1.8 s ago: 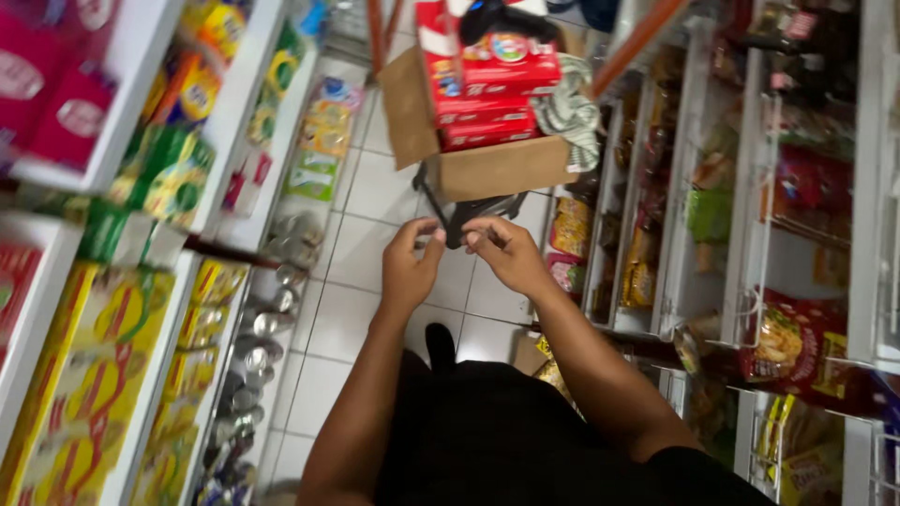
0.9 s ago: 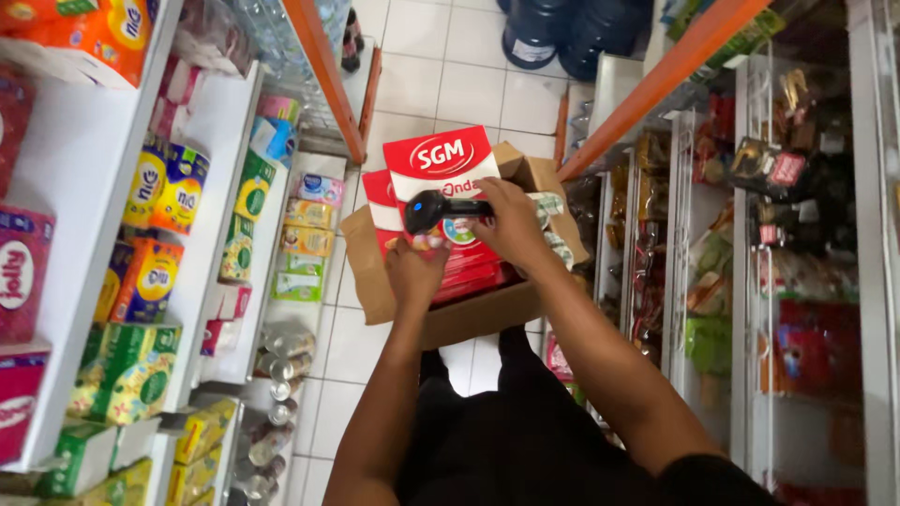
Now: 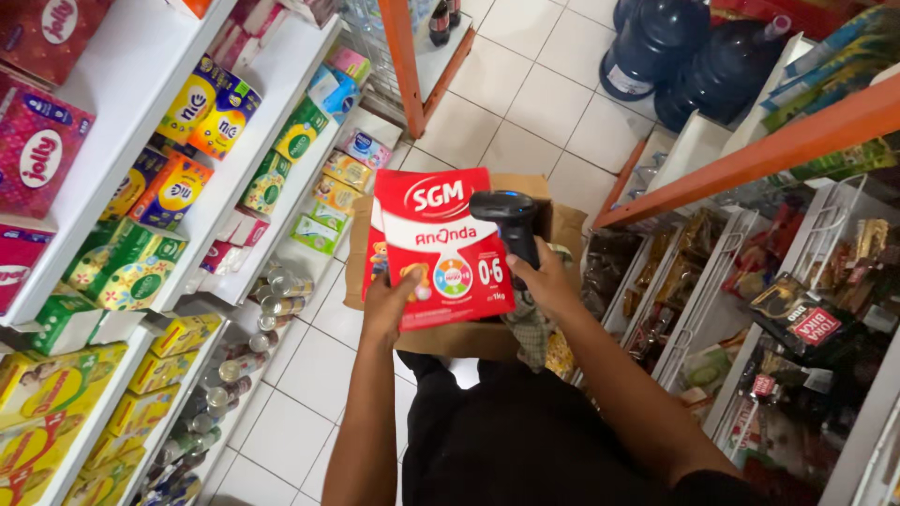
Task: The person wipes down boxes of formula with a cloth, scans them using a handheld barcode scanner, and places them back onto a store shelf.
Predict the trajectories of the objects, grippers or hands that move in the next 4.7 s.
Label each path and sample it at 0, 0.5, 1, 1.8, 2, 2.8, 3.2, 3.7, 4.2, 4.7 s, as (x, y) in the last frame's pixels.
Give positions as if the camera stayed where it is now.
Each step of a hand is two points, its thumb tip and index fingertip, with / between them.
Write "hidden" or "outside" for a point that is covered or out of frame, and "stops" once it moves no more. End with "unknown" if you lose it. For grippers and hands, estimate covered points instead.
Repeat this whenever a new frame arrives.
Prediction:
red SGM Ananda 0-6 formula box: (443, 246) (321, 317) (314, 309) (330, 378) (346, 389) outside outside outside outside outside
black handheld barcode scanner: (512, 222) (450, 254) (346, 323) stops
white and green checked cloth: (532, 320) (532, 320) (572, 297) (600, 253) (406, 329) (328, 482) (247, 500) outside (267, 479) (292, 445)
left hand: (418, 275)/(408, 263) (294, 377)/(301, 352) (282, 383)/(307, 356) (304, 482)/(267, 456) outside/(284, 486) outside outside outside outside outside
right hand: (512, 257)/(513, 242) (460, 282)/(471, 261) (549, 262)/(572, 242) (615, 294)/(590, 268) (404, 422)/(382, 406) outside outside outside outside outside

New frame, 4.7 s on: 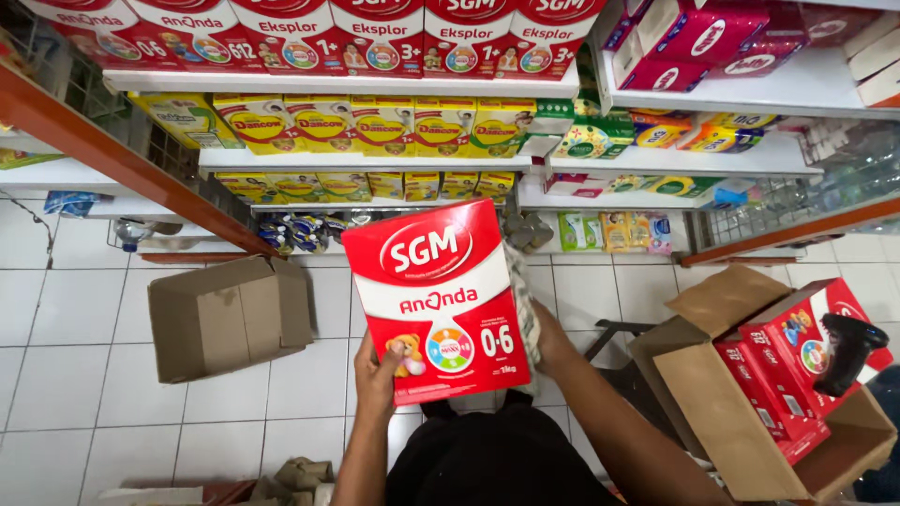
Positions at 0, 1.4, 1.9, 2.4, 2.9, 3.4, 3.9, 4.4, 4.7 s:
red SGM Ananda 0-6 formula box: (437, 302) (412, 309) (383, 297) (385, 292) (450, 332) (422, 336) (397, 288) (413, 298) (408, 265)
white and green checked cloth: (523, 302) (372, 307) (397, 342) (450, 312) (475, 255) (456, 316) (433, 248) (423, 251) (406, 300)
left hand: (405, 342)/(397, 316) (395, 308)/(418, 286) (377, 303)/(397, 278) (355, 281)/(353, 267) (411, 316)/(399, 298) (381, 325)/(397, 323) (358, 297)/(355, 283) (379, 297)/(371, 291) (375, 294)/(358, 282)
right hand: (532, 298)/(510, 297) (382, 340)/(390, 273) (404, 367)/(402, 301) (437, 343)/(429, 295) (452, 257)/(453, 239) (464, 346)/(465, 289) (434, 306)/(437, 260) (411, 288)/(415, 239) (412, 343)/(409, 289)

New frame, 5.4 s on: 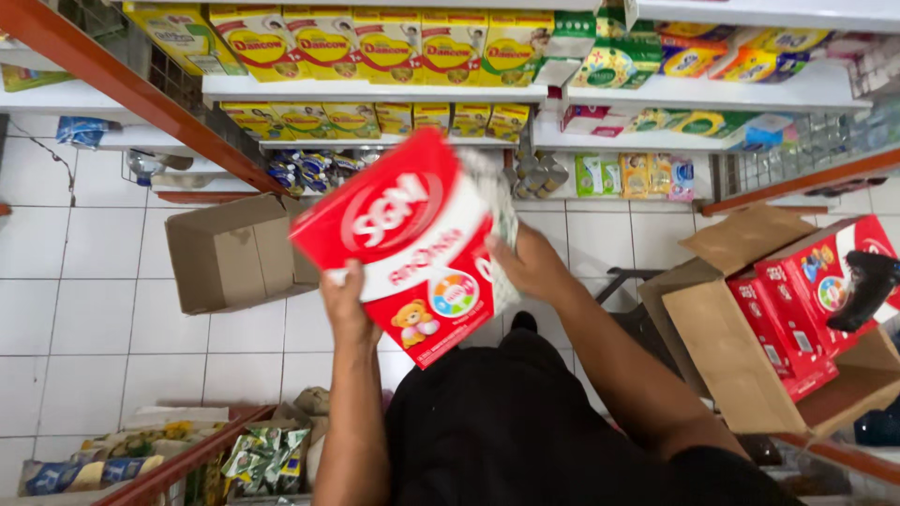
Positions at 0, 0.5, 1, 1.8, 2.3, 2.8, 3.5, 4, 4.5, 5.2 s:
red SGM Ananda 0-6 formula box: (408, 250) (430, 247) (388, 286) (352, 284) (394, 305) (389, 300) (348, 260) (356, 193) (338, 170) (388, 197)
white and green checked cloth: (492, 218) (536, 270) (429, 254) (440, 263) (478, 257) (472, 265) (486, 291) (484, 211) (476, 209) (504, 193)
left hand: (353, 260)/(348, 234) (362, 230)/(381, 220) (384, 240)/(412, 223) (358, 255)/(390, 235) (393, 286)/(425, 273) (392, 288)/(424, 275) (351, 228)/(386, 204) (346, 233)/(374, 200) (327, 224)/(358, 189) (355, 232)/(358, 206)
right hand: (495, 237)/(490, 226) (520, 241)/(496, 242) (416, 264)/(417, 218) (418, 290)/(442, 243) (453, 271)/(452, 267) (452, 269)/(443, 254) (478, 247)/(461, 253) (450, 257)/(440, 224) (441, 259)/(440, 234) (488, 277)/(466, 228)

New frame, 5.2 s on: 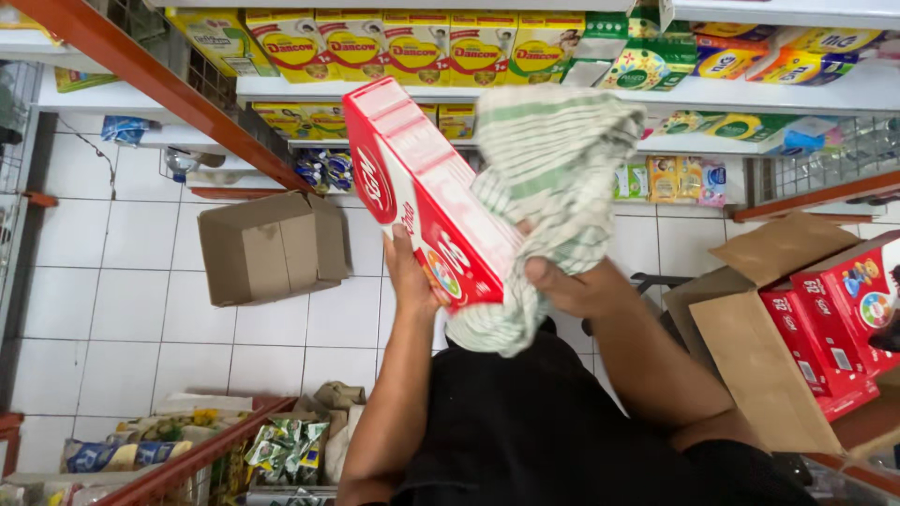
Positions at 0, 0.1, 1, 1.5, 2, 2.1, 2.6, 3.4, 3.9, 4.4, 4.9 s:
red SGM Ananda 0-6 formula box: (429, 197) (433, 230) (468, 230) (454, 219) (440, 216) (445, 216) (452, 239) (470, 249) (472, 253) (458, 253) (427, 232)
white and green checked cloth: (548, 197) (532, 214) (571, 192) (528, 196) (504, 187) (475, 215) (549, 243) (481, 208) (487, 176) (498, 178) (525, 216)
left hand: (396, 230)/(398, 204) (411, 238)/(393, 211) (434, 255)/(429, 227) (426, 245)/(412, 223) (411, 239)/(398, 218) (405, 238)/(396, 221) (415, 242)/(410, 234) (444, 239)/(432, 232) (447, 243)/(435, 235) (433, 240)/(424, 230) (365, 237)/(381, 211)
right hand: (529, 279)/(508, 230) (515, 270)/(499, 223) (512, 197)/(519, 187) (464, 219)/(470, 213) (453, 231)/(455, 217) (438, 260)/(435, 233) (541, 257)/(552, 216) (454, 230)/(479, 208) (454, 209)/(482, 192) (455, 205)/(493, 168) (497, 208)/(505, 184)

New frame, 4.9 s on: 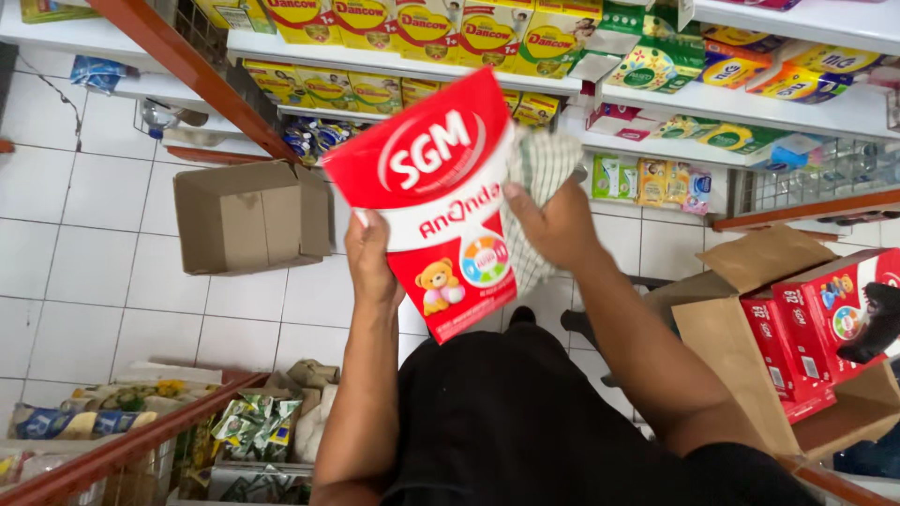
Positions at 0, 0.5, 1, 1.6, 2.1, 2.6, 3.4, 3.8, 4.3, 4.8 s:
red SGM Ananda 0-6 formula box: (436, 208) (426, 220) (439, 219) (452, 259) (487, 242) (470, 248) (426, 245) (419, 241) (487, 211) (619, 225)
white and green checked cloth: (539, 197) (556, 276) (444, 275) (521, 272) (563, 221) (504, 229) (531, 249) (539, 242) (650, 242) (754, 352)
left hand: (372, 209)/(388, 182) (350, 217)/(372, 196) (418, 237)/(429, 206) (415, 249)/(425, 227) (463, 283)/(420, 240) (466, 282)/(427, 247) (374, 260)/(355, 226) (346, 241)/(353, 197) (386, 218)/(420, 187) (540, 218)/(578, 190)
right hand: (510, 187)/(519, 162) (526, 259)/(524, 202) (433, 329)/(447, 298) (505, 235)/(490, 181) (557, 217)/(559, 185) (504, 244)/(495, 203) (525, 241)/(518, 231) (528, 255)/(521, 218) (629, 261)/(629, 239) (724, 360)/(711, 296)

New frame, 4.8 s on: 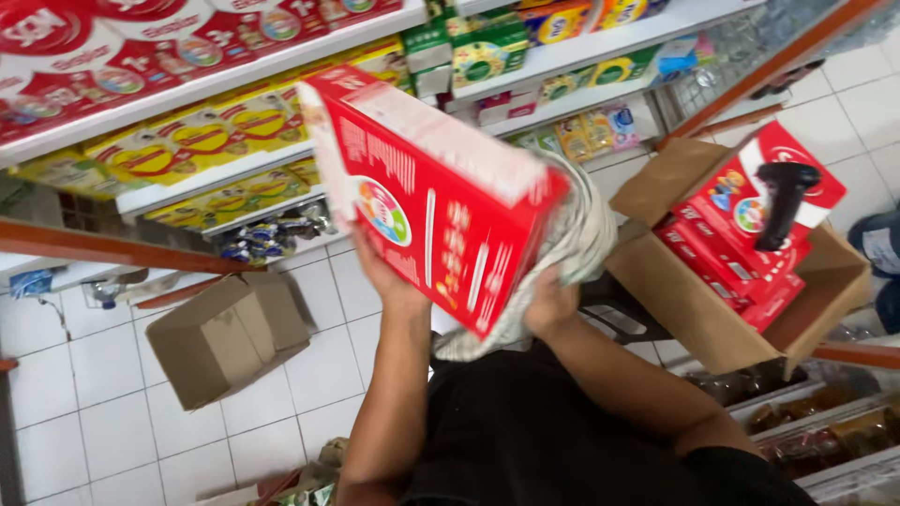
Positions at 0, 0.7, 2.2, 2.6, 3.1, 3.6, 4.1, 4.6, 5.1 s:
red SGM Ananda 0-6 formula box: (429, 197) (671, 197) (637, 207) (588, 200) (557, 198) (563, 195) (570, 182) (526, 162) (614, 187)
black handheld barcode scanner: (782, 200) (782, 200) (744, 218) (757, 183) (659, 259) (660, 267) (684, 230) (682, 204) (639, 244)
white and green checked cloth: (562, 246) (828, 265) outside stops
left hand: (352, 222)/(384, 186) (580, 190)/(594, 166) (578, 200)/(598, 182) (528, 238)/(542, 221) (498, 236)/(512, 223) (500, 230)/(516, 215) (520, 232)/(533, 206) (500, 219)/(499, 171) (512, 223)/(567, 164)
right hand: (534, 264)/(515, 218) (840, 250)/(832, 206) (791, 243)/(822, 238) (769, 197)/(778, 194) (718, 279)/(709, 255) (730, 286)/(716, 261) (720, 261)/(715, 237) (714, 252)/(725, 181) (693, 240)/(739, 186)

